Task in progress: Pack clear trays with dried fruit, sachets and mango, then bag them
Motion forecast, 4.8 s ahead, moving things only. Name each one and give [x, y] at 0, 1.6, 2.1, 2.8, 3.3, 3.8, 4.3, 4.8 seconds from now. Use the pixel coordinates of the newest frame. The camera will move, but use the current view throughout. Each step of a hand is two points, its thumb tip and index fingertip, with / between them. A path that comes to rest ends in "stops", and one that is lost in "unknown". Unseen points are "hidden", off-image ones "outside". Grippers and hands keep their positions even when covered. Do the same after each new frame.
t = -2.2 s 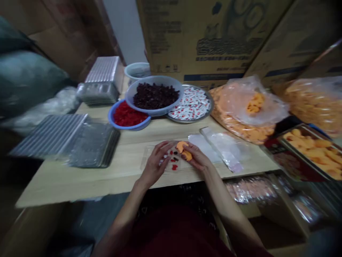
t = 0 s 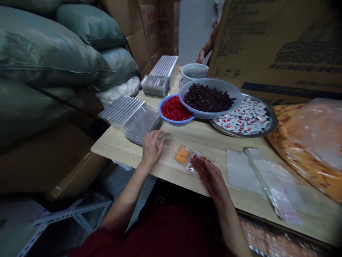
stack of flat clear lids: [143, 125] [146, 129] [129, 154] [103, 150] [108, 146] [110, 143] [106, 140] [103, 138]
ridged stack of clear trays: [121, 111] [121, 111] [121, 111] [119, 112] [125, 112] [129, 111] [138, 110] [137, 110]
left hand: [165, 140]/[165, 132] [128, 134]/[129, 135] [109, 160]/[107, 160] [81, 159]/[79, 162] [87, 153]/[85, 155] [84, 154]/[84, 154] [82, 151]/[81, 150] [81, 148]/[80, 147]
right hand: [205, 160]/[198, 156] [157, 119]/[157, 119] [140, 146]/[142, 143] [109, 119]/[110, 117] [115, 123]/[119, 112] [124, 123]/[125, 112] [133, 121]/[134, 111] [134, 122]/[134, 111]

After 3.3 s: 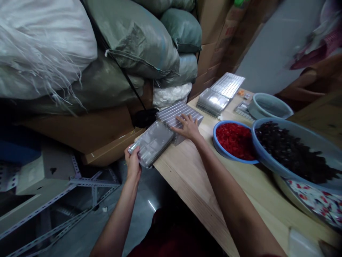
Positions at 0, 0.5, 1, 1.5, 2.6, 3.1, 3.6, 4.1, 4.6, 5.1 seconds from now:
stack of flat clear lids: [151, 143] [154, 142] [151, 136] [149, 133] [155, 148] [178, 170] [201, 144] [195, 143] stops
ridged stack of clear trays: [180, 118] [184, 119] [194, 122] [194, 122] [179, 117] [180, 119] [180, 119] [178, 116] [172, 121] [171, 125]
left hand: [139, 147]/[134, 146] [136, 146]/[134, 144] [134, 141]/[132, 139] [133, 138]/[132, 135] [138, 150]/[138, 148] [160, 169]/[162, 163] [185, 146]/[189, 142] [201, 104]/[197, 103] [195, 112]/[190, 112] [186, 109]/[185, 104]
right hand: [171, 128]/[176, 117] [178, 131]/[182, 119] [188, 134]/[191, 122] [189, 135]/[192, 123] [175, 126]/[178, 115] [188, 189]/[200, 174] unknown

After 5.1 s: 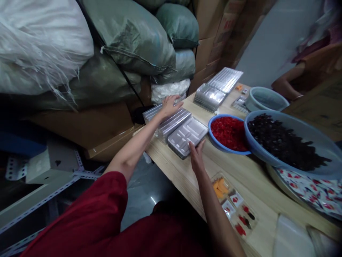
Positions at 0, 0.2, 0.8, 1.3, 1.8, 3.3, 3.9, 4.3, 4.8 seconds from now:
clear tray with sachets and dried fruit: [232, 204] [232, 204] [232, 204] [232, 204] [232, 204] [232, 204] [236, 209] [235, 207] [232, 228]
orange mango pieces: [221, 188] [221, 188] [221, 188] [221, 188] [221, 188] [221, 188] [223, 194] [223, 193] [215, 213]
single clear lid: hidden hidden hidden hidden hidden [256, 232] [240, 211] [239, 209] [237, 232]
left hand: [181, 104]/[180, 99] [156, 113]/[154, 112] [193, 144]/[192, 144] [200, 140]/[196, 141] [201, 141]/[197, 143] outside [222, 185]/[226, 179] [227, 184]/[224, 183] [227, 213]/[219, 199]
right hand: [192, 143]/[205, 139] [196, 161]/[202, 150] outside/[241, 240] outside [244, 242]/[242, 229] [280, 253]/[265, 227] [267, 238]/[274, 230] [267, 231]/[270, 220] [263, 248]/[265, 236]

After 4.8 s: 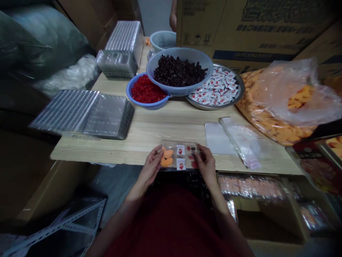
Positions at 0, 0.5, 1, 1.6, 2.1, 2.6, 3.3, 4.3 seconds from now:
clear tray with sachets and dried fruit: [181, 157] [175, 152] [171, 148] [178, 142] [199, 133] [204, 144] [223, 140] [215, 145]
orange mango pieces: [167, 158] [163, 155] [159, 153] [167, 147] [188, 137] [193, 150] hidden [206, 146]
single clear lid: [181, 157] [175, 152] [170, 148] [177, 142] [198, 133] [203, 144] [221, 140] [214, 145]
single clear plastic bag: hidden hidden [215, 136] [216, 137] [218, 137] [214, 137] [220, 138] [212, 144]
left hand: [165, 152]/[164, 147] [167, 154]/[167, 149] [162, 153]/[163, 148] [170, 146]/[170, 142] [192, 136]/[188, 132] [197, 149]/[192, 142] [207, 137]/[208, 138] [195, 138]/[194, 138]
right hand: [197, 152]/[197, 145] [211, 145]/[215, 137] [222, 139]/[218, 139] [217, 137]/[221, 143] [225, 138]/[224, 140] [221, 139]/[218, 136] [209, 145]/[206, 142] [200, 159]/[199, 146]

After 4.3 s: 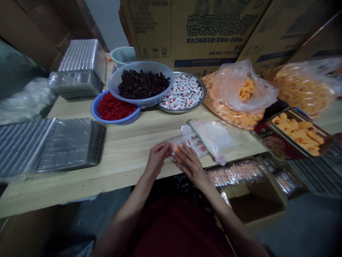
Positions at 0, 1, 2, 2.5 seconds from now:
orange mango pieces: [181, 151] [187, 149] [186, 152] [184, 150]
long pack of clear bags: [211, 140] [211, 140] [218, 125] [222, 133]
left hand: [171, 145]/[171, 145] [183, 153]/[180, 153] [176, 142]/[173, 144] [176, 142]/[173, 147]
right hand: [181, 164]/[176, 152] [185, 161]/[177, 154] [217, 130]/[224, 120] [190, 164]/[186, 153]

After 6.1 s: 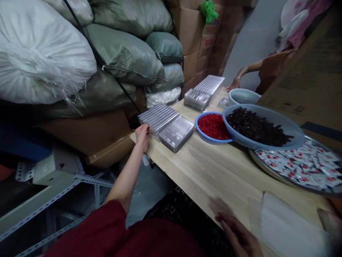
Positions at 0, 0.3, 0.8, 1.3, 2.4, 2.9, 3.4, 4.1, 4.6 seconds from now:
clear compartment tray: hidden [147, 127] [143, 139] [215, 187] [214, 182] [221, 188] [221, 184] stops
pinch of dark dried fruit: hidden hidden hidden hidden hidden [268, 128] [292, 135] [236, 187] [236, 188]
left hand: [150, 124]/[148, 126] [146, 127]/[145, 129] [130, 141]/[129, 143] [206, 204]/[202, 210] [268, 137]/[272, 136] [269, 127]/[266, 129] [297, 132]/[287, 135] [239, 195]/[237, 196] [222, 135]/[221, 133]
right hand: [222, 222]/[217, 215] [219, 219]/[215, 212] [213, 212]/[210, 204] [233, 197]/[241, 187] [231, 203]/[236, 192] [252, 210]/[250, 200] [289, 135]/[287, 133] [312, 150]/[303, 147] [256, 197]/[249, 192]

